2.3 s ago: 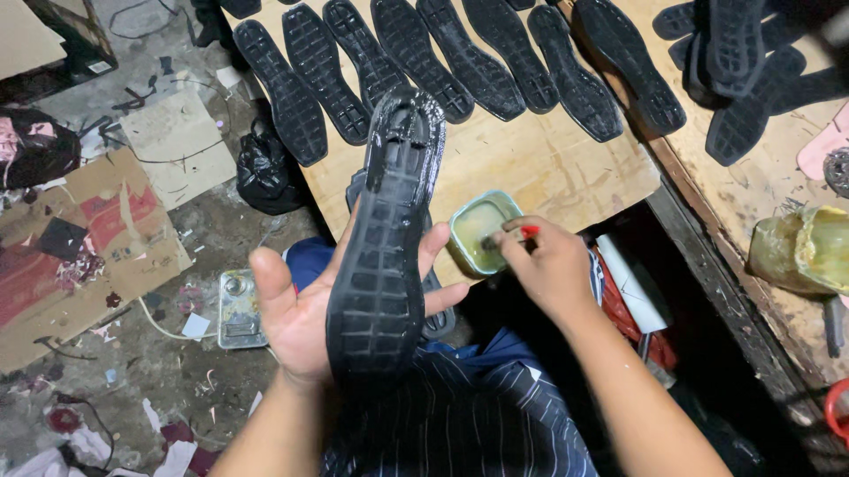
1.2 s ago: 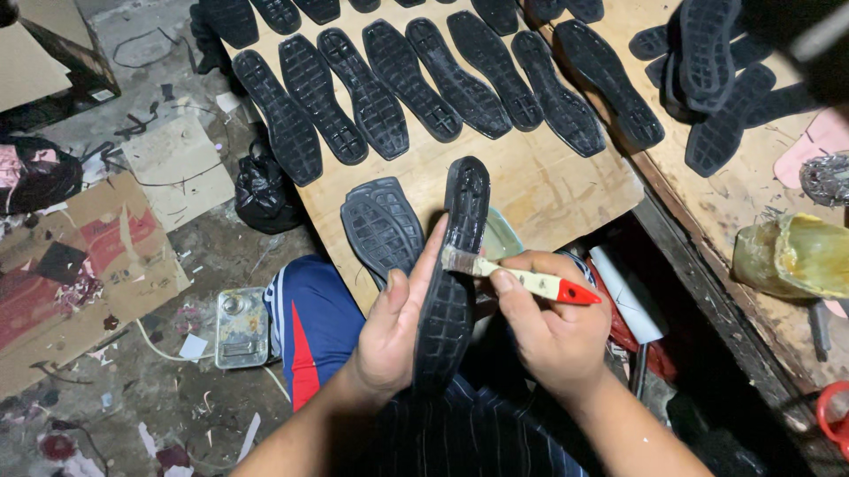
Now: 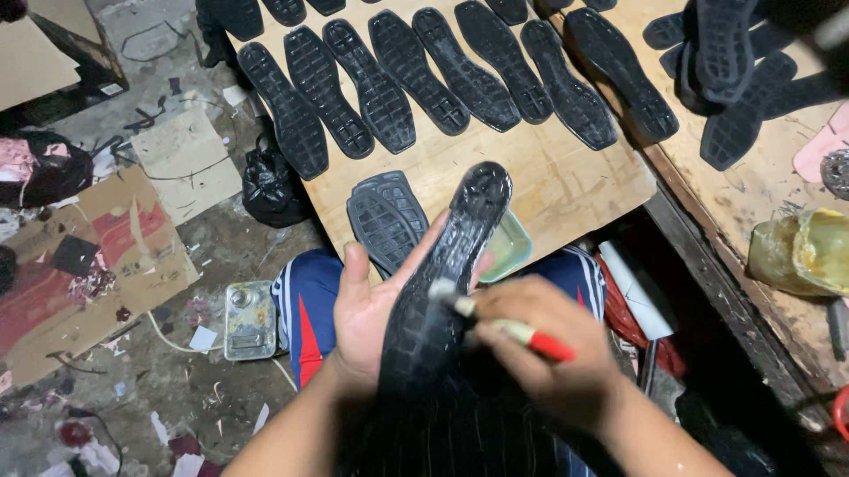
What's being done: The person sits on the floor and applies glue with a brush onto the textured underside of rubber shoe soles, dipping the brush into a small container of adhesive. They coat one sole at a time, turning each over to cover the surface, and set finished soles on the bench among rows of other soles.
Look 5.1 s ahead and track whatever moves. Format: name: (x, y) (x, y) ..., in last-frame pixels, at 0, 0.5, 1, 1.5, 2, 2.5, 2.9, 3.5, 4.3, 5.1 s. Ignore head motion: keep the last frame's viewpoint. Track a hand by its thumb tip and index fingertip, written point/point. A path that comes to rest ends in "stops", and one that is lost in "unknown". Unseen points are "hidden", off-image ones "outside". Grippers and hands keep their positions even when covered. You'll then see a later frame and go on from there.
black rubber shoe sole: (440, 281) (427, 243) (424, 293) (423, 301) (426, 309) (418, 307) (411, 300) (419, 272) (438, 221) (460, 242)
cream paintbrush with red tip: (504, 322) (487, 364) (507, 305) (567, 251) (604, 231) (590, 239) (623, 243) (524, 364) (487, 417) (479, 364)
left hand: (342, 244)/(453, 218) (335, 206)/(425, 168) (348, 229)/(456, 213) (361, 244)/(456, 232) (363, 255)/(460, 247) (349, 254)/(452, 245) (345, 245)/(446, 237) (348, 223)/(445, 210) (360, 189)/(449, 163) (397, 204)/(466, 180)
right hand: (486, 334)/(486, 315) (479, 381)/(478, 361) (494, 314)/(501, 295) (533, 267)/(540, 250) (568, 234)/(581, 221) (579, 239)/(590, 229) (590, 244)/(599, 233) (506, 362)/(504, 350) (471, 409)/(464, 382) (475, 393)/(469, 374)

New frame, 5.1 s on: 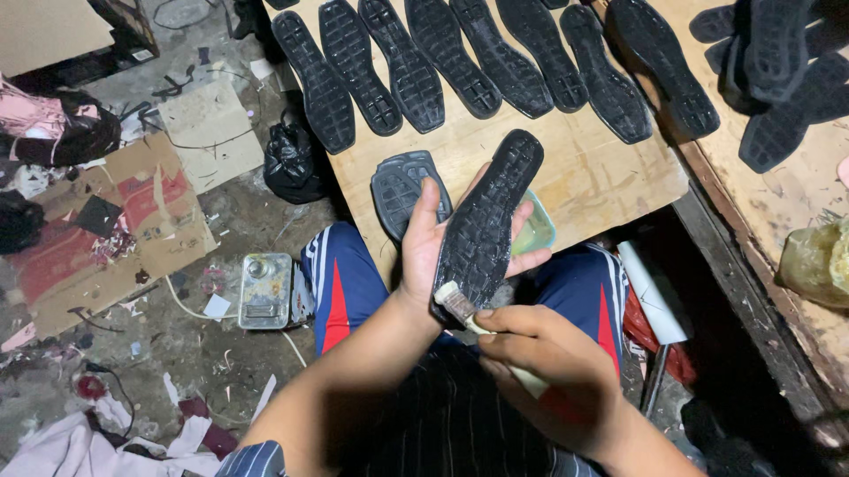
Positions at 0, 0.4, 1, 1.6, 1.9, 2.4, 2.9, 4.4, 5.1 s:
black rubber shoe sole: (484, 225) (471, 222) (433, 212) (497, 221) (499, 226) (493, 213) (498, 231) (461, 217) (464, 248)
cream paintbrush with red tip: (497, 346) (585, 325) (536, 236) (560, 344) (553, 332) (561, 360) (522, 369) (507, 358) (595, 343)
left hand: (423, 182)/(496, 162) (409, 176)/(484, 164) (367, 173)/(448, 153) (440, 170)/(515, 160) (443, 174)/(519, 166) (419, 166)/(516, 156) (416, 182)/(519, 164) (375, 181)/(464, 148) (370, 211)/(479, 188)
right hand: (490, 375)/(486, 355) (552, 321)/(560, 306) (533, 252)/(531, 230) (518, 341)/(528, 319) (507, 328)/(515, 310) (512, 357)/(516, 343) (488, 367)/(491, 345) (477, 356)/(474, 338) (540, 327)/(551, 301)

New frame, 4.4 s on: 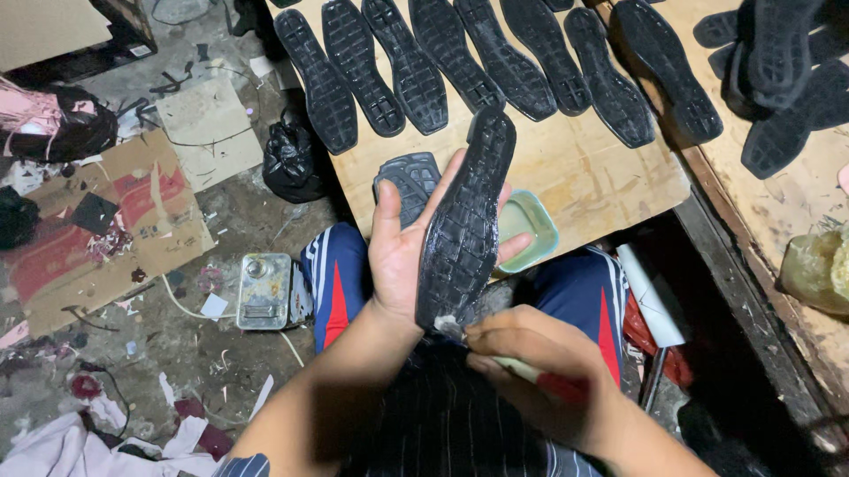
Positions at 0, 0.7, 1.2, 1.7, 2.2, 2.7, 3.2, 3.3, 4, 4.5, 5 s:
black rubber shoe sole: (466, 220) (469, 252) (472, 279) (459, 290) (448, 301) (443, 298) (445, 308) (445, 301) (442, 280) (454, 255) (463, 203)
cream paintbrush with red tip: (512, 363) (601, 350) (572, 259) (670, 238) (591, 255) (655, 237) (626, 246) (634, 240) (620, 258) (539, 308) (500, 381)
left hand: (380, 184)/(469, 151) (375, 214)/(485, 191) (398, 230)/(500, 219) (377, 233)/(492, 237) (372, 248)/(482, 250) (358, 244)/(473, 249) (363, 244)/(483, 256) (361, 242)/(479, 253) (358, 234)/(470, 232) (369, 201)/(478, 197) (378, 160)/(477, 138)
right hand: (482, 361)/(480, 343) (546, 332)/(558, 307) (540, 269)/(549, 250) (625, 231)/(638, 213) (577, 253)/(587, 238) (628, 237)/(638, 226) (617, 242)/(628, 228) (621, 239)/(633, 226) (599, 259)/(610, 241) (514, 326)/(521, 302) (487, 385)/(489, 361)

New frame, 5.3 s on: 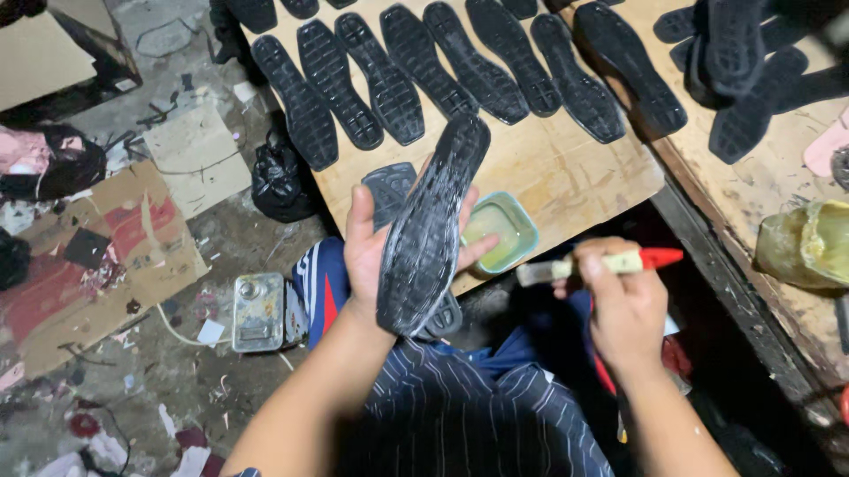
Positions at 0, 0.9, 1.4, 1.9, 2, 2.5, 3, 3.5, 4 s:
black rubber shoe sole: (431, 225) (470, 332) (518, 364) outside outside outside outside outside outside
cream paintbrush with red tip: (600, 265) (561, 213) stops
left hand: (352, 188)/(446, 165) (386, 265)/(502, 286) (383, 249)/(505, 274) (460, 244)/(531, 270) (495, 257)/(551, 292) (556, 286)/(581, 329) (545, 284)/(565, 322) (530, 280)/(545, 310) (517, 302)/(541, 312)
right hand: (582, 263)/(578, 257) (559, 325)/(588, 230) (608, 420)/(650, 322) outside outside outside outside outside outside

